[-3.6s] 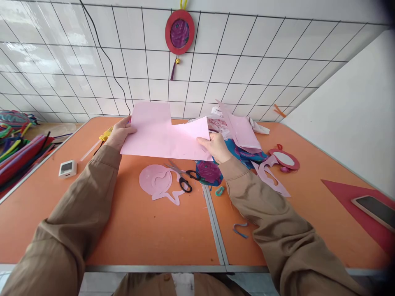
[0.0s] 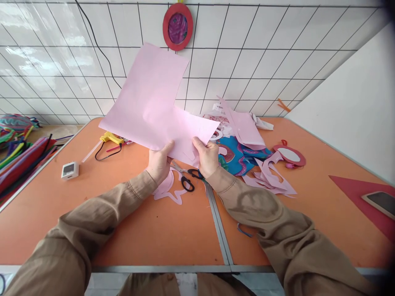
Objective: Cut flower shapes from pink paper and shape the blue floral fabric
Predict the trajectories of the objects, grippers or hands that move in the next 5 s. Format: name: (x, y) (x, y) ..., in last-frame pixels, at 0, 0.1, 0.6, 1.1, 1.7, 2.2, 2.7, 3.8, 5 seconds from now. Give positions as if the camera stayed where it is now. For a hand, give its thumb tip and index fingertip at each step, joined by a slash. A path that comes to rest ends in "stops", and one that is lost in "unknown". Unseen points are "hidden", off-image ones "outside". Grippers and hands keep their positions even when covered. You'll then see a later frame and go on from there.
large pink paper sheet: (154, 111) (154, 112) (154, 111) (153, 115) (154, 113) (154, 111) (174, 134) (178, 141) (178, 152)
pink paper flower template: (187, 136) (187, 136) (188, 136) (185, 138) (185, 137) (185, 137) (184, 138) (188, 146) (179, 169)
left hand: (175, 139)/(165, 129) (175, 139)/(165, 129) (173, 135)/(167, 129) (173, 137)/(164, 128) (173, 136)/(165, 129) (175, 136)/(166, 128) (161, 133)/(173, 131) (180, 148)/(175, 145) (171, 163)/(171, 158)
right hand: (192, 136)/(192, 139) (192, 136)/(192, 138) (196, 134)/(195, 134) (201, 129)/(200, 134) (200, 130)/(201, 137) (197, 133)/(199, 133) (198, 133)/(199, 136) (214, 116)/(200, 131) (182, 163)/(180, 153)

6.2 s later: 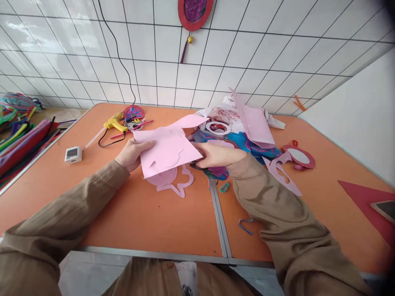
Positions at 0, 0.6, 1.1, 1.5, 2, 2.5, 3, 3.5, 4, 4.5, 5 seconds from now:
large pink paper sheet: (168, 143) (156, 131) (162, 134) (162, 138) (161, 136) (165, 121) (166, 121) (168, 121) (168, 121) stops
pink paper flower template: (165, 151) (147, 144) (157, 148) (158, 150) (157, 149) (161, 138) (163, 137) (165, 138) (165, 139) (167, 142) (167, 142)
black-handled scissors: (197, 163) (210, 149) (212, 144) (211, 145) (212, 143) (209, 140) stops
left hand: (159, 141)/(158, 137) (141, 127)/(141, 122) (153, 136)/(154, 130) (155, 137)/(159, 131) (153, 138)/(156, 131) (154, 125)/(155, 114) (156, 126)/(155, 116) (157, 127)/(156, 117) (157, 127)/(157, 117) (159, 131)/(161, 120) (159, 131)/(163, 119)
right hand: (197, 165)/(188, 156) (219, 163)/(204, 154) (220, 156)/(199, 148) (220, 155)/(200, 150) (220, 155)/(203, 148) (216, 147)/(197, 143) (212, 147)/(200, 144) (210, 147)/(199, 144) (206, 147)/(198, 142) (211, 148)/(201, 147) (211, 147)/(200, 145)

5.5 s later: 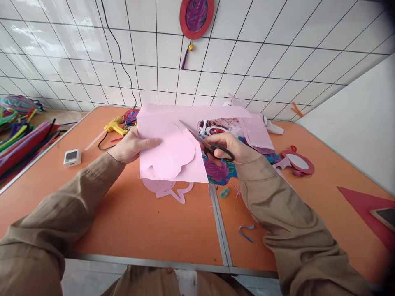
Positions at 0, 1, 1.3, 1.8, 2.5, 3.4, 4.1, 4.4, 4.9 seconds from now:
large pink paper sheet: (174, 130) (170, 138) (169, 138) (169, 141) (169, 142) (171, 144) (168, 142) (169, 145) (174, 146)
pink paper flower template: (169, 150) (166, 161) (166, 161) (164, 164) (165, 163) (168, 166) (162, 165) (162, 167) (168, 169)
black-handled scissors: (209, 146) (208, 153) (208, 152) (208, 155) (212, 156) (209, 154) (212, 157) stops
left hand: (162, 140)/(167, 129) (163, 148)/(168, 138) (163, 148)/(167, 138) (162, 151)/(169, 141) (163, 150)/(168, 141) (166, 154)/(171, 145) (162, 151)/(169, 143) (164, 153)/(170, 145) (167, 155)/(174, 146)
right hand: (213, 154)/(200, 151) (209, 163)/(202, 158) (209, 163)/(201, 157) (213, 166)/(203, 161) (220, 162)/(203, 160) (214, 164)/(202, 160) (220, 162)/(205, 163) (222, 166)/(206, 164) (226, 161)/(206, 162)

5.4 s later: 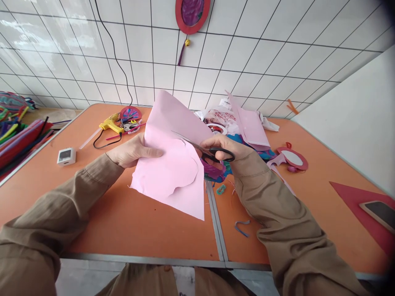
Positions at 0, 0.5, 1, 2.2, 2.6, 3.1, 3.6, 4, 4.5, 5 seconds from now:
large pink paper sheet: (172, 145) (172, 146) (168, 152) (170, 155) (170, 157) (170, 157) (169, 158) (169, 160) (172, 161) (172, 160)
pink paper flower template: (167, 169) (165, 170) (162, 175) (161, 177) (161, 179) (162, 179) (161, 180) (160, 182) (164, 182) (168, 181)
black-handled scissors: (206, 152) (206, 152) (207, 156) (207, 158) (207, 159) (207, 158) (205, 159) (206, 161) (201, 161) (200, 157)
left hand: (165, 154)/(172, 145) (163, 156)/(173, 147) (162, 161)/(173, 151) (163, 163)/(173, 154) (163, 165)/(173, 157) (164, 166)/(173, 158) (163, 167)/(174, 159) (164, 168)/(176, 160) (165, 170)/(176, 162) (168, 169)/(178, 160)
right hand: (217, 156)/(199, 159) (217, 162)/(199, 159) (212, 171)/(201, 160) (213, 174)/(200, 165) (214, 176)/(201, 165) (213, 173)/(201, 164) (211, 176)/(199, 165) (212, 178)/(199, 167) (207, 179)/(197, 168) (205, 175)/(194, 164)

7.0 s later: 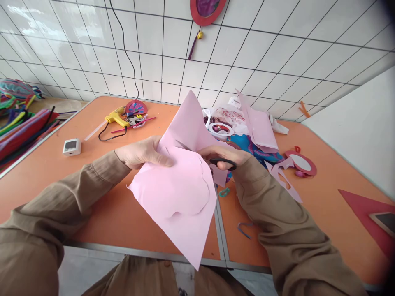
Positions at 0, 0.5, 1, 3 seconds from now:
large pink paper sheet: (180, 162) (178, 161) (181, 167) (184, 153)
pink paper flower template: (176, 183) (176, 179) (178, 189) (134, 108)
black-handled scissors: (211, 160) (209, 159) (207, 160) (187, 175)
left hand: (175, 166)/(186, 159) (177, 165)/(187, 154) (179, 171)/(190, 163) (123, 95)/(124, 72)
right hand: (220, 169)/(207, 171) (213, 168)/(194, 167) (209, 170)/(190, 171) (192, 183)/(187, 175)

